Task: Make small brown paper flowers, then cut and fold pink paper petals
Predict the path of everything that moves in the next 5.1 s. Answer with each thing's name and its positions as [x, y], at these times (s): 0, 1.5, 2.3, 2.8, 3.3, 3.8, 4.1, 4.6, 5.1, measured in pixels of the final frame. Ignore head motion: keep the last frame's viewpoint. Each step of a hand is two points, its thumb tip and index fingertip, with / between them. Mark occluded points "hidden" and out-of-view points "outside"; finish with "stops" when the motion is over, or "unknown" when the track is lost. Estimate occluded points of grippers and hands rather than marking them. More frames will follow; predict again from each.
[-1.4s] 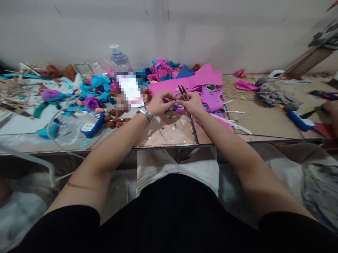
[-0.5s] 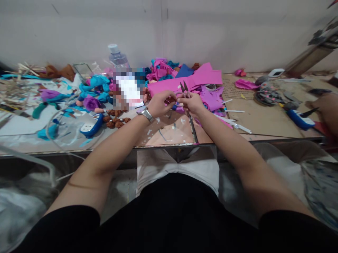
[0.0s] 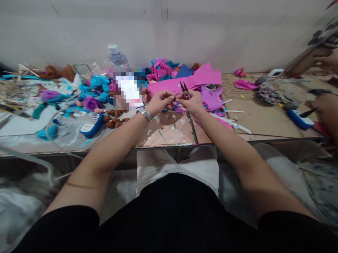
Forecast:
left hand: [177, 97]/[173, 98] [176, 99]/[173, 97] [174, 104]/[175, 103] [179, 104]/[174, 93] [176, 103]/[173, 98] [179, 101]/[176, 97] [177, 98]/[173, 97] [178, 97]/[171, 99] [174, 104]/[172, 99]
right hand: [174, 99]/[179, 98] [172, 100]/[179, 97] [171, 100]/[178, 95] [173, 96]/[180, 93] [172, 98]/[179, 93] [172, 98]/[178, 94] [172, 99]/[174, 94] [171, 100]/[176, 95] [170, 98]/[177, 92]

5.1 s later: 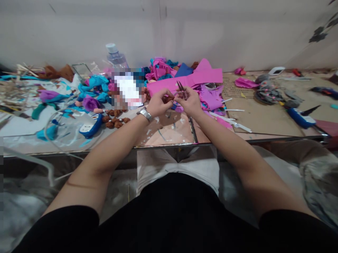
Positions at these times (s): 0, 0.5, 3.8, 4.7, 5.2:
small metal snips: [182, 90] [186, 88] hidden [176, 98] [176, 98]
left hand: [173, 103]/[172, 98] [172, 102]/[173, 95] [171, 103]/[168, 95] [171, 105]/[167, 96] [171, 103]/[166, 93]

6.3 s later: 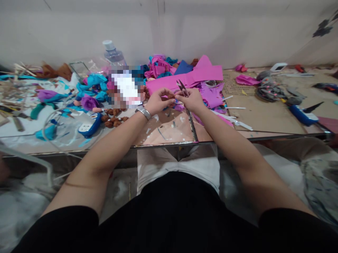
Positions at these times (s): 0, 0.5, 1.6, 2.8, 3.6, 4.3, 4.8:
small metal snips: [183, 89] [184, 88] [181, 89] [186, 87] [176, 93] stops
small brown paper flower: [168, 96] [169, 95] [170, 93] [170, 87] [169, 84] stops
left hand: [178, 102]/[172, 96] [176, 92]/[171, 93] [178, 97]/[174, 96] [174, 92]/[172, 92] [171, 89]/[165, 87] stops
right hand: [173, 96]/[176, 97] [172, 94]/[175, 95] [172, 94]/[175, 95] [168, 90]/[177, 94] [178, 81]/[173, 99] unknown

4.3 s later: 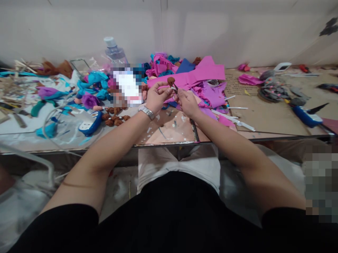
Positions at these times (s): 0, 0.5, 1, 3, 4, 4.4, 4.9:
left hand: [173, 88]/[167, 85] [172, 89]/[168, 86] [172, 89]/[168, 87] [173, 87]/[170, 90] stops

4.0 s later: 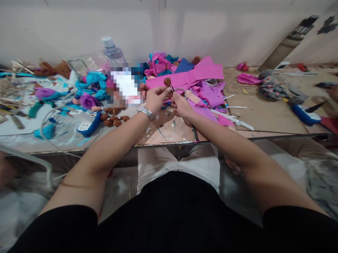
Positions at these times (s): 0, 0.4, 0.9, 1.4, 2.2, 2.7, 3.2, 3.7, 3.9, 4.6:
small metal snips: [173, 94] [172, 95] [172, 94] [177, 91] [169, 110] stops
small brown paper flower: [167, 82] [167, 82] [166, 82] [161, 78] [167, 81] [173, 85] [172, 87] [168, 84] [166, 83] [166, 85]
left hand: [174, 87]/[169, 90] [172, 86]/[167, 91] [172, 86]/[168, 91] [169, 81]/[164, 87] [173, 85]/[167, 90] [178, 89]/[171, 93] [177, 92]/[174, 90] [171, 85]/[171, 89] [170, 85]/[171, 86] [173, 87]/[173, 86]
right hand: [172, 84]/[172, 100] [173, 84]/[172, 100] [173, 84]/[172, 101] [175, 82]/[176, 99] [174, 92]/[173, 91] [174, 91]/[175, 95] [172, 91]/[173, 94] [172, 92]/[170, 92] [173, 92]/[171, 87] [174, 91]/[175, 92]

